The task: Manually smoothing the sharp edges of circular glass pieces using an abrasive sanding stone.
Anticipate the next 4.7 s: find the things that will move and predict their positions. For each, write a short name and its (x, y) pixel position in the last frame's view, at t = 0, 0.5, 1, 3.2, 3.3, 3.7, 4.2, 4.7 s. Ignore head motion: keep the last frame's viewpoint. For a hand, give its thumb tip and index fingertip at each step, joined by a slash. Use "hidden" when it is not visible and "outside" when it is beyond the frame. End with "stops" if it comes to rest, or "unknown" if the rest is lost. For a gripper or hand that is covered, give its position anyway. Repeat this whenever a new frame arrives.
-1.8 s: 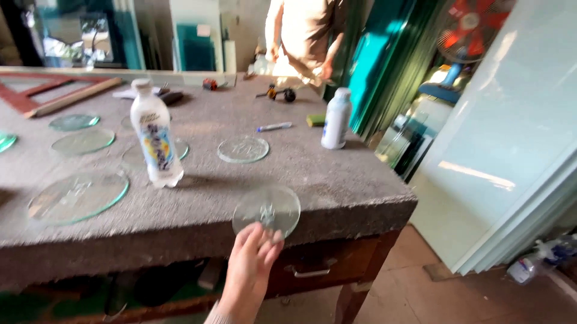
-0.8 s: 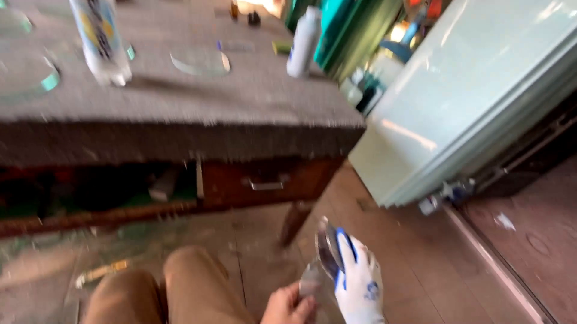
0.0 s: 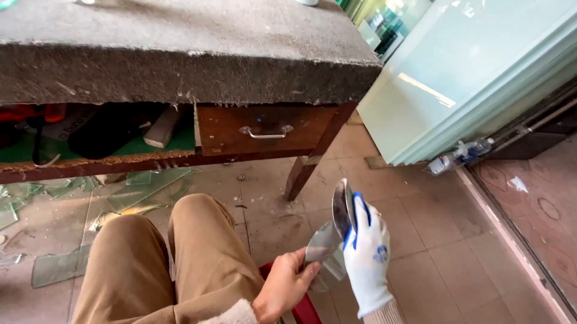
dark abrasive sanding disc: (343, 210) (337, 210) (343, 211) hidden (339, 227) (354, 223) (362, 222) (334, 226)

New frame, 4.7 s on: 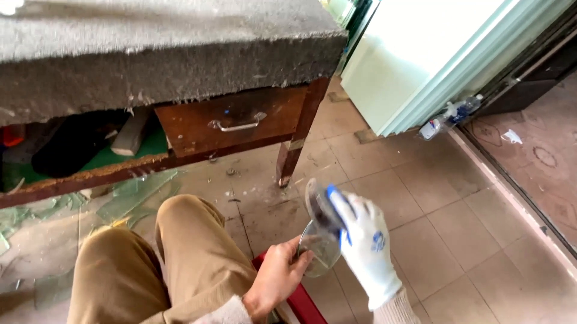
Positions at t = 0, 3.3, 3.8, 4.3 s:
round clear glass disc: (319, 248) hidden hidden outside
dark abrasive sanding disc: (321, 208) outside outside outside
right hand: (347, 225)/(332, 190) outside outside outside

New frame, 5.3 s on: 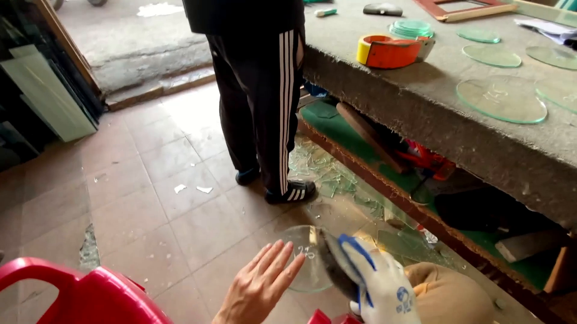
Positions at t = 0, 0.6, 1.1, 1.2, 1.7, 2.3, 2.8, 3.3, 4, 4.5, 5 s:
round clear glass disc: (304, 258) (301, 261) (308, 261) (301, 258) (310, 258) (310, 252) (309, 254) (306, 257) (319, 260) (312, 261) (310, 266)
dark abrasive sanding disc: (336, 263) (335, 270) (341, 260) (327, 271) (344, 259) (349, 259) (345, 254) (334, 271) (353, 236) (353, 237) (352, 252)
left hand: (285, 272)/(301, 256) (274, 275)/(295, 260) (284, 272)/(305, 258) (278, 270)/(302, 256) (284, 269)/(308, 256) (284, 263)/(307, 252) (292, 265)/(309, 253) (290, 267)/(309, 255) (302, 274)/(313, 259) (294, 270)/(308, 257) (293, 272)/(304, 262)
right hand: (367, 289)/(351, 231) (358, 282)/(342, 242) (364, 273)/(349, 239) (361, 288)/(335, 250) (369, 275)/(355, 240) (371, 269)/(359, 240) (357, 263)/(356, 234) (364, 281)/(346, 252) (370, 248)/(364, 219) (364, 255)/(363, 226) (359, 271)/(361, 241)

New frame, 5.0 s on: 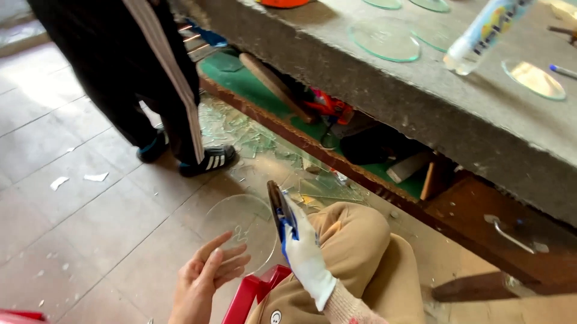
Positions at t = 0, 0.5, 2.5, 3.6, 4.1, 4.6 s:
round clear glass disc: (238, 235) (251, 243) hidden (330, 234) (329, 238) (329, 242)
dark abrasive sanding disc: (279, 209) (290, 234) hidden (362, 257) stops
left hand: (221, 247)/(232, 233) (232, 256)/(243, 243) unknown
right hand: (287, 225)/(286, 197) (302, 248)/(300, 216) unknown

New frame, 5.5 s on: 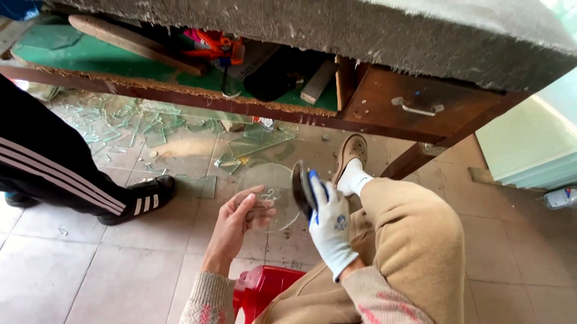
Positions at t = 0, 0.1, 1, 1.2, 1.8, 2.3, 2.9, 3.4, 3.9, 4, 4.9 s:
round clear glass disc: (269, 197) (268, 195) (276, 207) (275, 207) (279, 211) (283, 214) (285, 210) (289, 212) (292, 214) (288, 210) (286, 197)
dark abrasive sanding disc: (302, 189) (299, 188) (301, 187) (301, 189) (306, 188) (297, 185) (296, 168) (299, 168) (298, 174) (287, 188) (301, 173)
left hand: (251, 196)/(260, 185) (252, 196)/(261, 185) (262, 203)/(275, 197) (263, 205)/(275, 198) (267, 206)/(279, 199) (272, 204)/(283, 202) (274, 203)/(284, 201) (278, 208)/(290, 203) (284, 210)/(293, 205) (282, 208)/(290, 201) (280, 204)/(282, 199)
right hand: (321, 199)/(313, 173) (319, 201)/(310, 175) (321, 202)/(314, 173) (321, 204)/(314, 173) (322, 199)/(318, 170) (340, 215)/(337, 186) (344, 181)/(358, 165) (318, 186)/(287, 162) (322, 179)/(294, 157) (318, 183)/(287, 164) (317, 183)/(299, 161)

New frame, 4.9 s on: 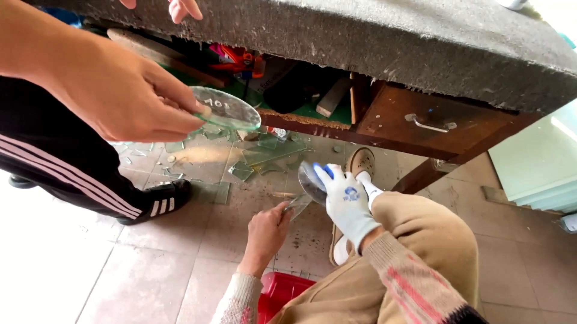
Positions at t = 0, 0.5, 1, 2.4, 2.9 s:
round clear glass disc: (297, 206) (295, 208) (293, 204) (299, 208) (292, 195)
dark abrasive sanding disc: (312, 183) (302, 185) (303, 183) (314, 185) (392, 195)
left hand: (291, 213)/(292, 208) (290, 217)/(290, 211) (287, 211)/(290, 213) (294, 212)/(295, 206) (280, 198)/(286, 189)
right hand: (327, 193)/(311, 171) (322, 200)/(303, 178) (333, 203)/(309, 174) (338, 204)/(317, 173) (364, 245)/(382, 256)

